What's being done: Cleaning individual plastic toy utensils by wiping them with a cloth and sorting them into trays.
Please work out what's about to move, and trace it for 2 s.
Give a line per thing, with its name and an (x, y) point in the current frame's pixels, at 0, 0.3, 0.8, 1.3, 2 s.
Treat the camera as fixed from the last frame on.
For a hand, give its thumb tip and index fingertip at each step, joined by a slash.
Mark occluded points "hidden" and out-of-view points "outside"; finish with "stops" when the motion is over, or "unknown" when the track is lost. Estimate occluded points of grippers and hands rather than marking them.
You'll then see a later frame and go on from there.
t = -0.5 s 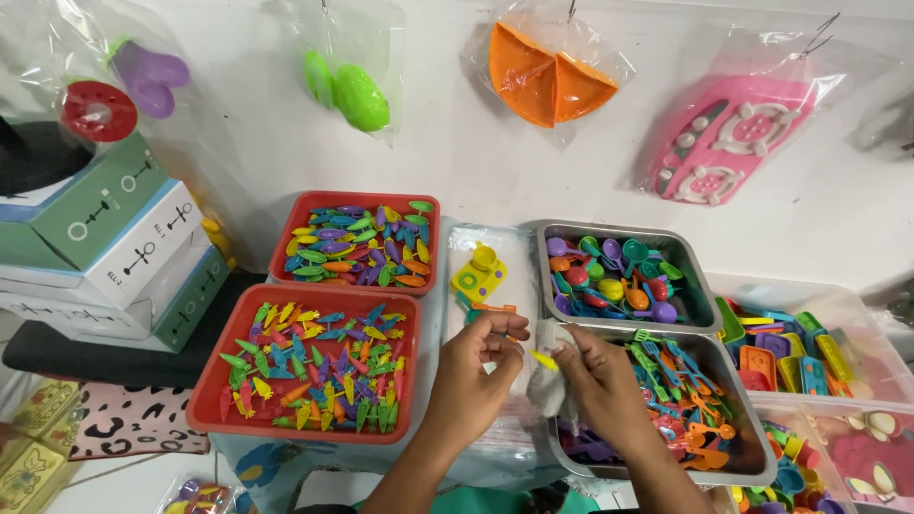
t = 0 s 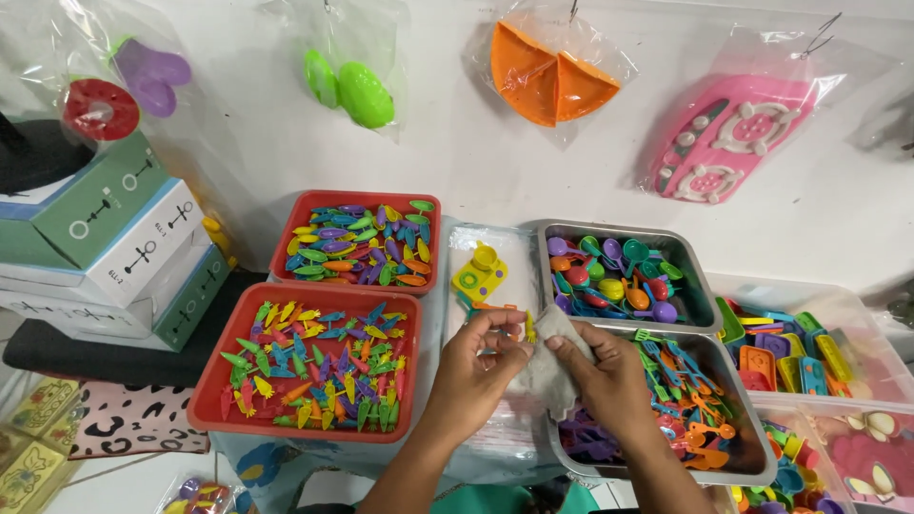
grey wiping cloth: (553, 364) (541, 367) (561, 340) (566, 325) (561, 353)
small yellow plastic toy utensil: (530, 328) (514, 327) (520, 323) (516, 321) (545, 369)
left hand: (528, 352)/(526, 322) (524, 348)/(517, 319) (511, 333)/(504, 311) (507, 335)/(498, 313) (542, 360)/(534, 338)
right hand: (555, 343)/(547, 327) (541, 357)/(540, 351) (609, 318)/(579, 316) (599, 320)/(572, 317) (558, 341)/(551, 340)

